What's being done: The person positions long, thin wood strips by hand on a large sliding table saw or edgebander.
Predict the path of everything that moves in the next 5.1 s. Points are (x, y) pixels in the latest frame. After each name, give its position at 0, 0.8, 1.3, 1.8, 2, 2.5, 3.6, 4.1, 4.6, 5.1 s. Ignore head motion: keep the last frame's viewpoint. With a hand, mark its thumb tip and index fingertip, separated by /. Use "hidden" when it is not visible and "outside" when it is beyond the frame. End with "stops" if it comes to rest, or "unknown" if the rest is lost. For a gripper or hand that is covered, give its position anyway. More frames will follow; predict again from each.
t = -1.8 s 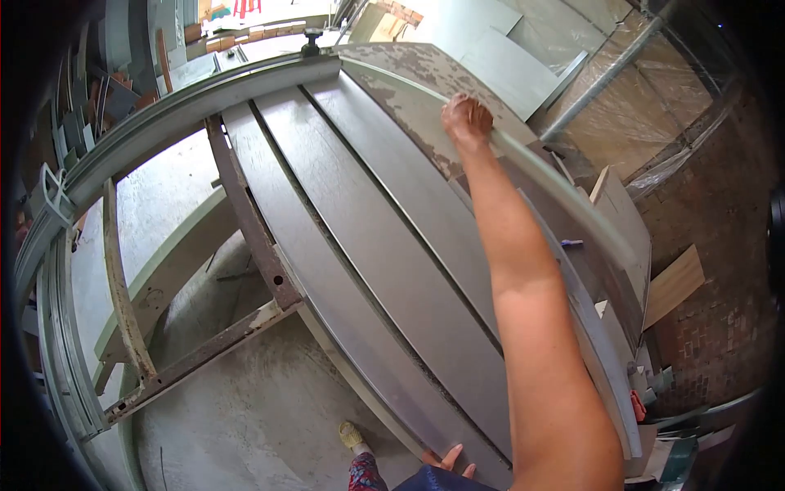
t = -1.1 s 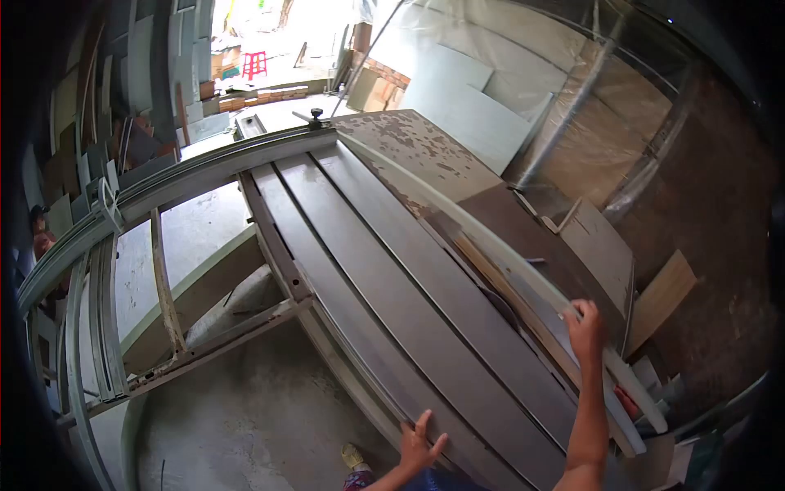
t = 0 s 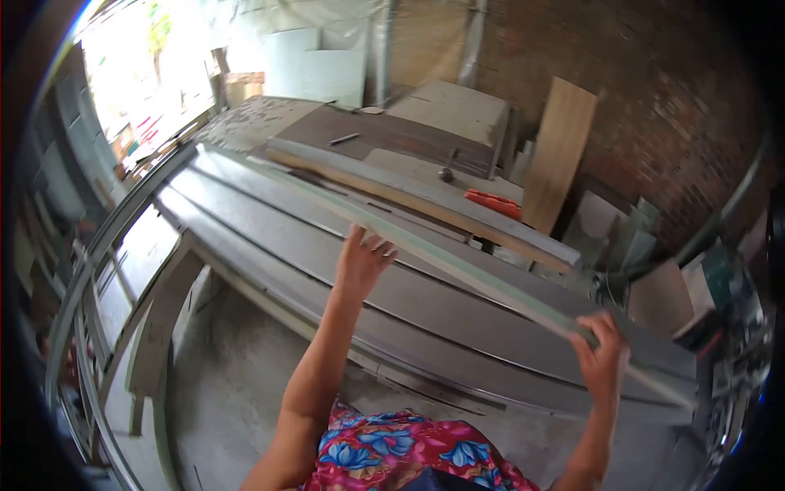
long thin wood strip: (411, 243) (327, 249) (311, 300) (392, 329) (422, 334) (466, 320) (555, 307) (606, 343) stops
metal sliding saw table with crosscut fence: (368, 288) (368, 288) (368, 288) (368, 288) (368, 288) (368, 288) (525, 353) (563, 371) (647, 380) (647, 380)
left hand: (355, 230)/(376, 226) (364, 367)/(353, 345) (329, 413)/(307, 393) (468, 424)/(450, 417) (522, 421)/(505, 415) (576, 399)/(564, 398) (505, 396)/(496, 394) (545, 369)/(537, 363) (587, 368)/(578, 365) (581, 382)/(570, 379)
right hand: (571, 338)/(580, 326) (515, 452)/(514, 446) (477, 484)/(485, 474) (564, 480)/(572, 465) (594, 477)/(600, 463) (623, 445)/(627, 431) (661, 357)/(664, 348) (677, 414)/(684, 416) (680, 414)/(685, 419) (684, 415)/(689, 420)

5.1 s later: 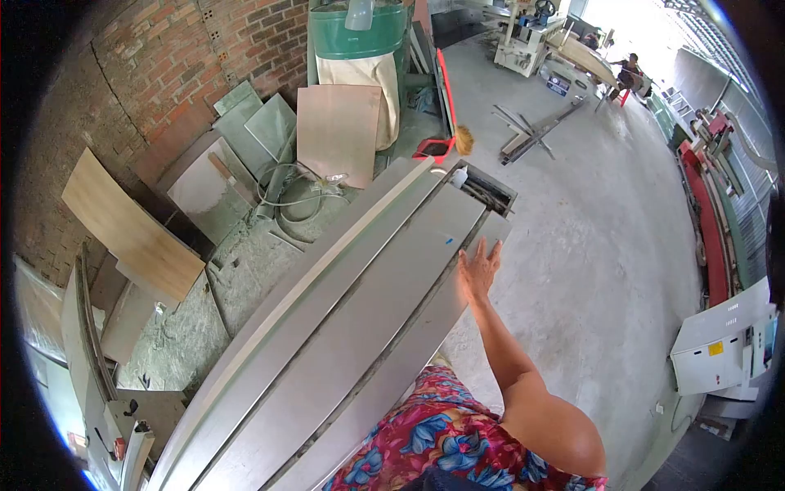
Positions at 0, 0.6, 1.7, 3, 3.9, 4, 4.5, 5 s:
metal sliding saw table with crosscut fence: (300, 374) (308, 400) (267, 422) (270, 421) (322, 390) (326, 387) (319, 373) (302, 411)
left hand: (249, 478)/(253, 466) outside (323, 461)/(342, 445) (353, 431)/(377, 419) (296, 487)/(305, 471) (293, 488)/(299, 471) (291, 486)/(305, 473) outside/(316, 467)
right hand: (463, 254)/(485, 240) (493, 207)/(511, 197) (460, 183)/(468, 168) (383, 240)/(377, 221) (490, 205)/(501, 189) (502, 208)/(516, 194) (501, 204)/(515, 192) (516, 203)/(522, 192)

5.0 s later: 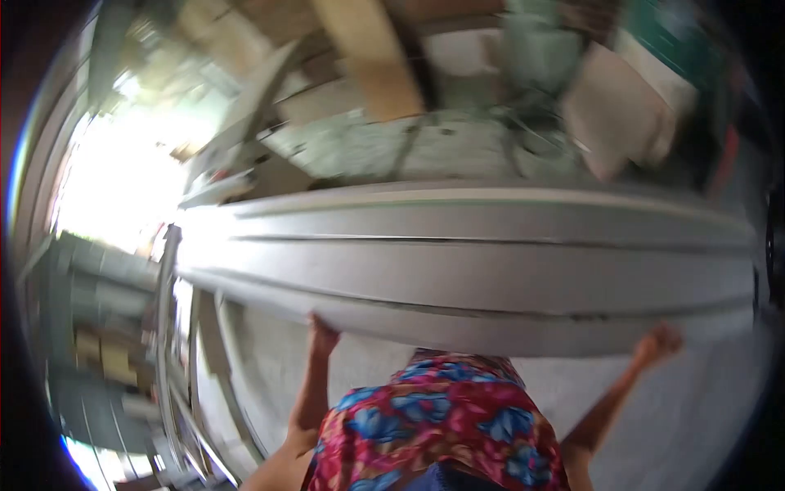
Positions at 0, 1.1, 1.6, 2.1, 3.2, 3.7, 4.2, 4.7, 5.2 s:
long thin wood strip: (429, 195) (429, 195) (429, 195) (429, 195) (373, 193) (353, 191) (343, 185) (334, 185) (331, 185)
metal sliding saw table with crosscut fence: (374, 270) (337, 256) (344, 256) (350, 255) (326, 248) (317, 250) (297, 250) stops
left hand: (304, 318)/(328, 308) (336, 312)/(358, 317) unknown
right hand: (665, 327)/(678, 325) (687, 314)/(703, 318) unknown

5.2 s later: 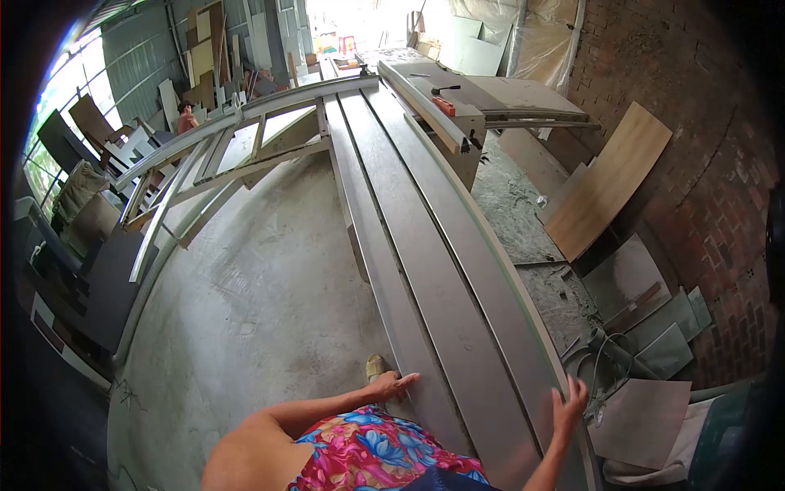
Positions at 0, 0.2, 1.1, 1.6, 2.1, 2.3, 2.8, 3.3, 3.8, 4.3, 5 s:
long thin wood strip: (497, 245) (495, 246) (483, 230) (482, 223) (480, 220) (479, 218) (477, 215) (475, 212) (474, 208) stops
left hand: (416, 375)/(404, 393) (410, 364)/(401, 377) (389, 327)/(388, 338) (389, 328)/(388, 339) (388, 328)/(387, 341) (388, 328)/(387, 341) (389, 328)/(386, 341) (388, 328)/(386, 342) (388, 328)/(386, 342) (388, 328)/(387, 342) (377, 291)/(356, 281)
right hand: (555, 393)/(572, 378) (567, 422)/(581, 411) (538, 351)/(554, 335) (555, 394)/(564, 379) (544, 366)/(553, 351) (543, 363)/(551, 347) (541, 354)/(549, 339) (539, 347)/(548, 333) (538, 340)/(545, 326) (536, 332)/(544, 319) (559, 391)/(570, 380)

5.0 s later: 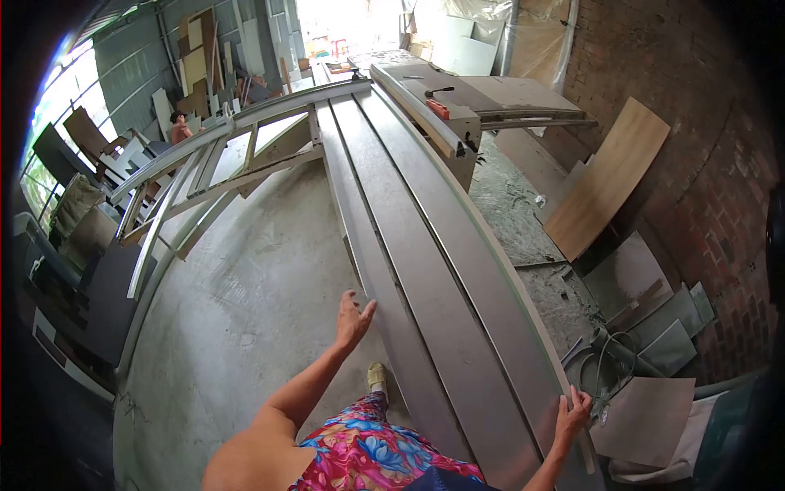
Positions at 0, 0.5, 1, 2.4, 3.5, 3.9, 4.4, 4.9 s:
long thin wood strip: (472, 211) (483, 221) (486, 227) (480, 220) (470, 207) (468, 204) (458, 195) (449, 181)
metal sliding saw table with crosscut fence: (423, 252) (423, 252) (423, 252) (420, 256) (421, 249) (418, 251) (417, 246) (415, 238)
left hand: (375, 303)/(353, 293) (430, 275)/(414, 249) (515, 305)/(516, 271) (377, 259)/(348, 248) (372, 243)/(344, 234) (368, 233)/(342, 224) (364, 221)/(339, 215) (360, 209)/(336, 203)
right hand: (562, 398)/(573, 386) (567, 406)/(576, 394) (568, 406)/(577, 395) (567, 405)/(575, 392) (552, 367)/(558, 352) (544, 350)/(550, 335) (527, 325)/(533, 311) (515, 301)/(521, 287)

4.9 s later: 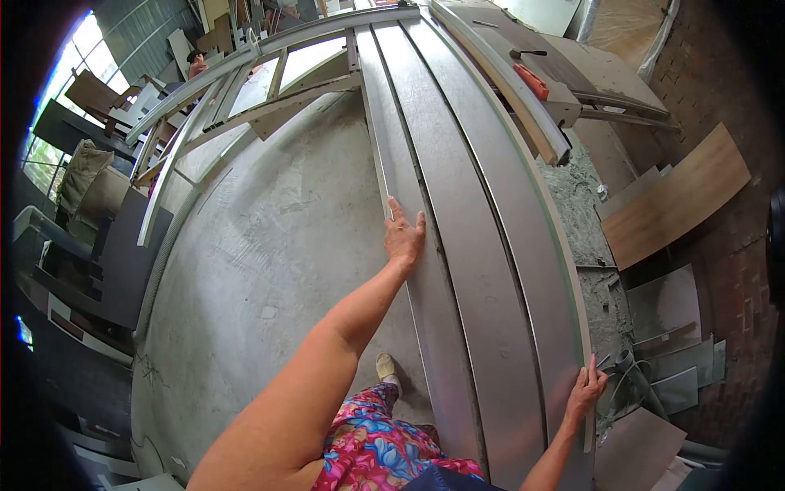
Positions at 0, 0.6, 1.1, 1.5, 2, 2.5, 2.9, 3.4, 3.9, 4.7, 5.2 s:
long thin wood strip: (543, 190) (534, 173) (524, 156) (515, 137) (489, 104) (474, 83) (466, 71) (457, 60) (450, 51) (438, 34) (437, 32)
metal sliding saw table with crosscut fence: (476, 233) (475, 219) (466, 208) (457, 192) (455, 175) (454, 164) (445, 141) (445, 141) (445, 141) (428, 111) (423, 109)
left hand: (422, 216)/(387, 199) (415, 188)/(382, 173) (408, 165)/(378, 152) (404, 150)/(375, 137) (399, 132)/(373, 121) (395, 119)/(371, 108) (394, 116)/(372, 105) (391, 107)/(372, 96) (385, 94)/(362, 83) (373, 60)/(361, 69) (373, 58)/(364, 67)
right hand: (584, 370)/(595, 356) (582, 339)/(591, 325) (575, 311)/(584, 296) (569, 288)/(577, 273) (529, 202)/(537, 188) (505, 145)/(512, 136) (492, 121)/(498, 113) (479, 102)/(484, 95) (471, 88)/(476, 82) (456, 63)/(462, 58) (452, 56)/(460, 51)

